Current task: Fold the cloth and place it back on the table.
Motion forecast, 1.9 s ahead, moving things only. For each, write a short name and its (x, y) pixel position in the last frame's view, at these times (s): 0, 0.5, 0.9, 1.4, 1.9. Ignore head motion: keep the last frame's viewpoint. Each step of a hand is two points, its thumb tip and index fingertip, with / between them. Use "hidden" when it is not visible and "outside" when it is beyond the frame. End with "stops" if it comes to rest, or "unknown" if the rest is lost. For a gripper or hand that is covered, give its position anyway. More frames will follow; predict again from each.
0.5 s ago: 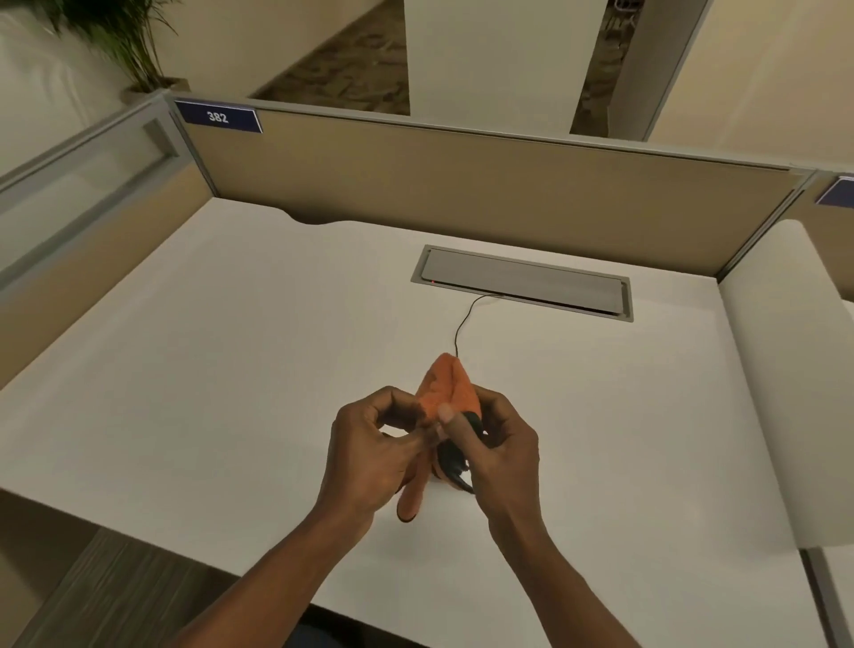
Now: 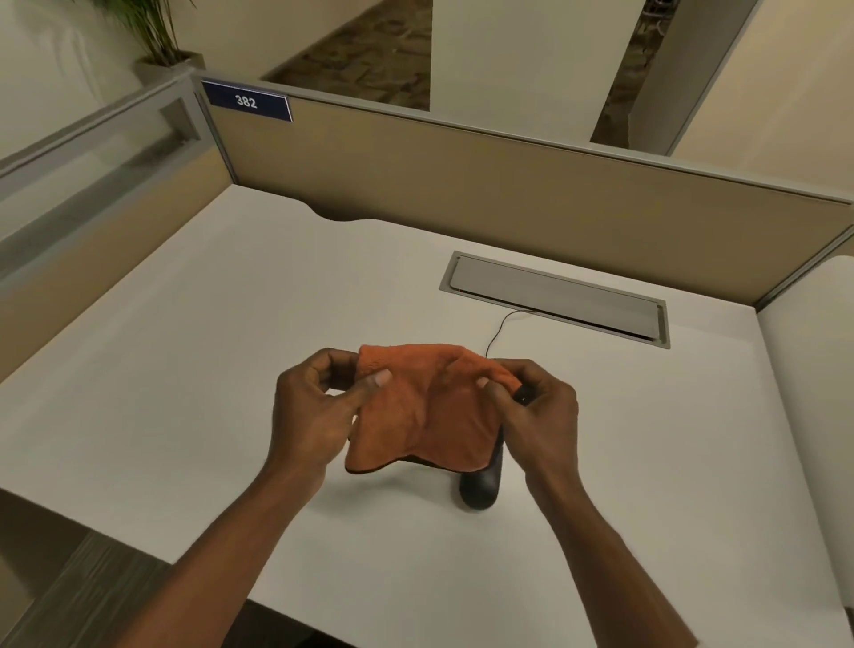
orange cloth with black trim: (427, 405) (353, 293) (364, 271) (382, 279) (380, 281)
left hand: (386, 373)/(369, 367) (308, 265)/(304, 258) (339, 241)/(332, 238) (361, 254)/(353, 233) (362, 299)/(371, 249)
right hand: (487, 380)/(483, 371) (401, 281)/(410, 272) (418, 263)/(407, 254) (412, 275)/(418, 260) (384, 297)/(412, 262)

